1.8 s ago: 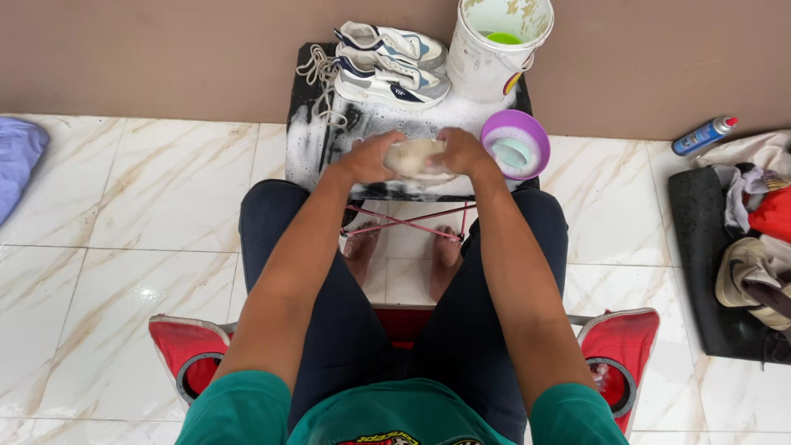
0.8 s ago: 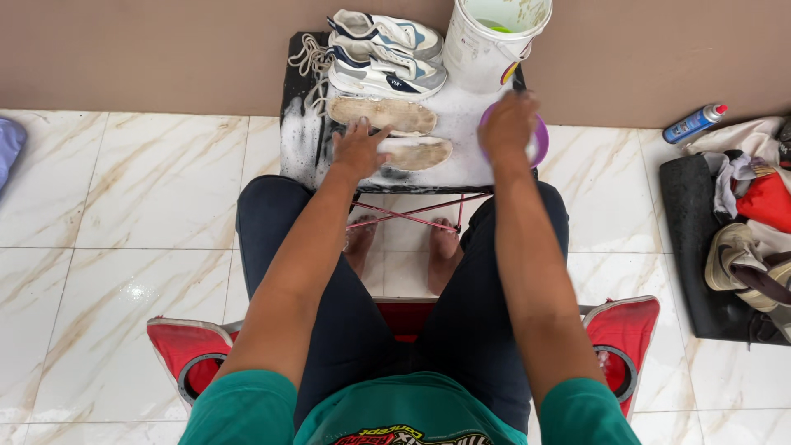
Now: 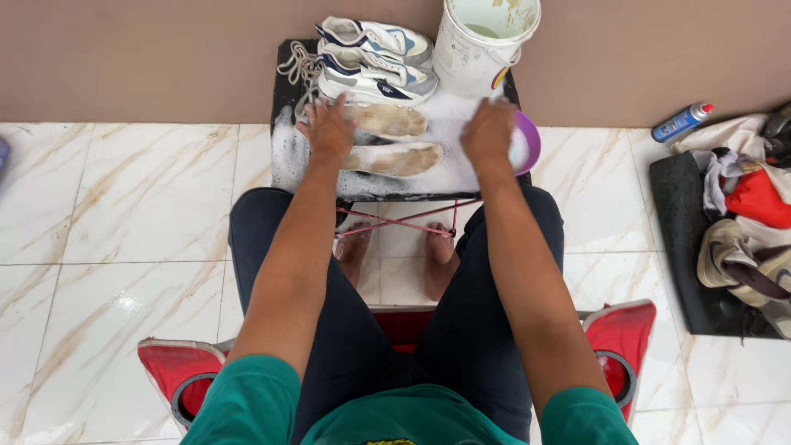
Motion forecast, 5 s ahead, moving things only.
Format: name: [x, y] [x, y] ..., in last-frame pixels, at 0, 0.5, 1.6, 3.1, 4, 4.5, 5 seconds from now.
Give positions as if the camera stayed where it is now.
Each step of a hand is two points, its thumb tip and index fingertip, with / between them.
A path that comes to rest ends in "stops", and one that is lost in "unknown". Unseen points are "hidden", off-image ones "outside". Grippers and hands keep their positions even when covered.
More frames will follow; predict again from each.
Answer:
beige shoe insole: [374, 120] [338, 108] [331, 112] stops
pale blue scrub brush: [497, 149] [497, 149] hidden [398, 142] [423, 123] [402, 138] [421, 120]
left hand: [355, 120]/[343, 95] [291, 88]/[299, 80] [370, 143]/[360, 129] [384, 167]/[388, 152] [384, 181]/[397, 169] stops
right hand: [468, 122]/[488, 101] [386, 112]/[386, 107] [455, 131]/[472, 95] [383, 140]/[395, 139] [414, 120]/[423, 120] [382, 140]/[394, 142] [411, 119]/[422, 118]

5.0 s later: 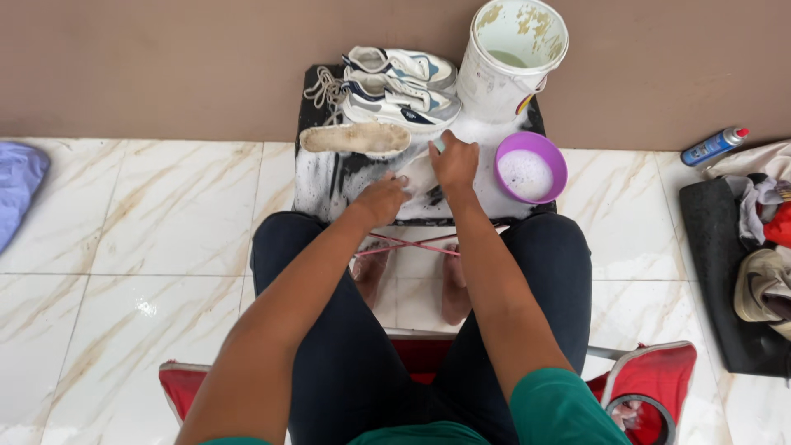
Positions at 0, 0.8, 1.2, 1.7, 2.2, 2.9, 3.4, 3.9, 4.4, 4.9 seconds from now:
pale blue scrub brush: [440, 146] [423, 160] [416, 168] [438, 142] [403, 168] [402, 166] [431, 148] [405, 168] [428, 143] [405, 168]
left hand: [401, 206]/[413, 193] [401, 209]/[411, 198] [395, 216]/[406, 201] [398, 210]/[401, 203] [403, 217]/[401, 214] [400, 214]/[401, 208] [402, 216]/[399, 209] [402, 216]/[398, 210] [402, 223]/[397, 212] [405, 222]/[401, 212]
right hand: [430, 144]/[441, 142] [408, 161]/[421, 153] [402, 167]/[412, 163] [428, 140]/[439, 135] [383, 171]/[394, 161] [386, 168]/[393, 158] [421, 146]/[430, 142] [387, 171]/[397, 163] [417, 144]/[430, 144] [391, 171]/[401, 165]

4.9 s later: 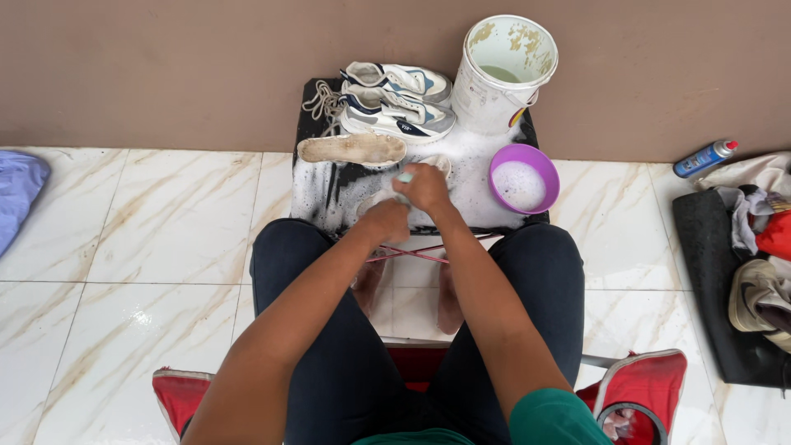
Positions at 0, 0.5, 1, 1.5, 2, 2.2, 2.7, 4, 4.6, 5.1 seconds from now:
pale blue scrub brush: [407, 178] [434, 156] [415, 169] [404, 180] [425, 162] [405, 177] [411, 172] [417, 164] [429, 154] [439, 143]
right hand: [393, 181]/[403, 175] [424, 158]/[435, 152] [401, 170]/[412, 171] [389, 183]/[402, 179] [412, 162]/[425, 161] [388, 183]/[401, 178] [398, 174]/[407, 167] [405, 168]/[416, 169] [418, 155]/[429, 152] [429, 143]/[440, 143]

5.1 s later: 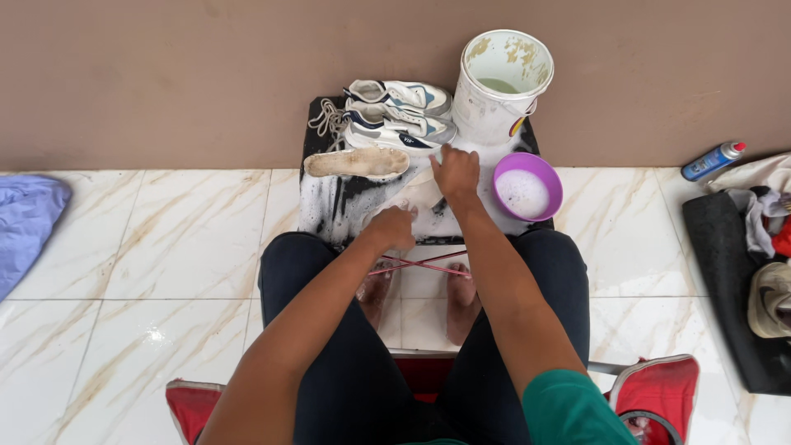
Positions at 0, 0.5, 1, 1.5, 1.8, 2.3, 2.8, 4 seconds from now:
beige shoe insole: [412, 198] [409, 200] [415, 200] [417, 199] [418, 201] [426, 184] [406, 189] [410, 201]
pale blue scrub brush: [441, 157] [505, 180] [514, 200] [515, 201] [516, 203] [512, 178] [468, 151] [412, 191]
left hand: [415, 236]/[408, 226] [435, 214]/[429, 194] [441, 181]/[433, 173] [426, 171]/[416, 162] [440, 176]/[427, 171] [436, 146]/[433, 149] [374, 191]/[348, 161] [408, 205]/[397, 202]
right hand: [432, 158]/[443, 157] [488, 157]/[510, 155] [500, 184]/[512, 182] [499, 184]/[511, 184] [502, 185]/[512, 187] [505, 162]/[514, 160] [456, 150]/[462, 150] [405, 195]/[406, 190]

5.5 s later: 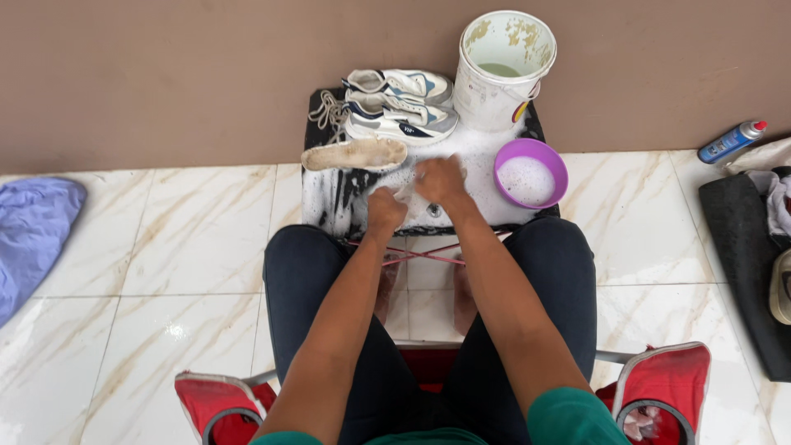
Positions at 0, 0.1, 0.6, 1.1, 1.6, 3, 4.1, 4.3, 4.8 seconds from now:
pale blue scrub brush: [421, 176] [409, 190] [431, 171] [414, 181] [420, 174] [428, 173] [423, 175] [412, 191] [418, 189]
left hand: [399, 199]/[396, 195] [399, 196]/[400, 208] [401, 202]/[394, 194] [399, 202]/[397, 194] [399, 201]/[395, 194] [398, 202]/[392, 194] [395, 202]/[390, 197] [395, 202]/[392, 207] [413, 208]/[410, 190]
right hand: [417, 180]/[416, 177] [403, 198]/[396, 196] [429, 177]/[430, 177] [409, 185]/[405, 185] [416, 179]/[414, 177] [421, 178]/[420, 179] [418, 171]/[417, 174] [402, 193]/[407, 198] [413, 190]/[413, 196]

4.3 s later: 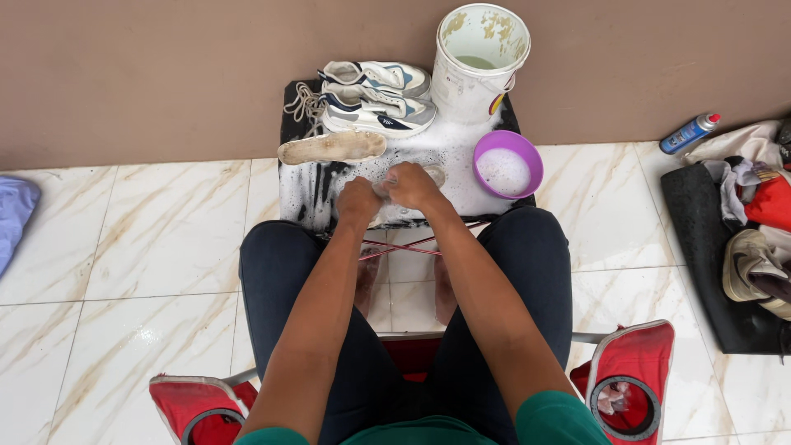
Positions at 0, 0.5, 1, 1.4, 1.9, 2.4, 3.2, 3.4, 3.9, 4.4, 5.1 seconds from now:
pale blue scrub brush: [392, 182] [398, 180] [417, 164] [411, 168] [406, 167] [397, 173] [401, 182] [402, 184] [416, 172] [410, 175] [399, 165]
left hand: [375, 193]/[372, 198] [393, 199]/[390, 181] [390, 191]/[380, 181] [393, 195]/[386, 181] [387, 195]/[385, 181] [382, 194]/[383, 179] [384, 192]/[384, 180] [393, 189]/[385, 185] [389, 200]/[380, 181] stops
right hand: [382, 183]/[387, 189] [393, 181]/[393, 187] [413, 168]/[414, 171] [407, 172]/[410, 173] [403, 171]/[405, 172] [393, 178]/[389, 184] [399, 186]/[394, 193] [395, 185]/[394, 190] [414, 177]/[416, 180] [405, 173]/[405, 178] [394, 168]/[399, 170]

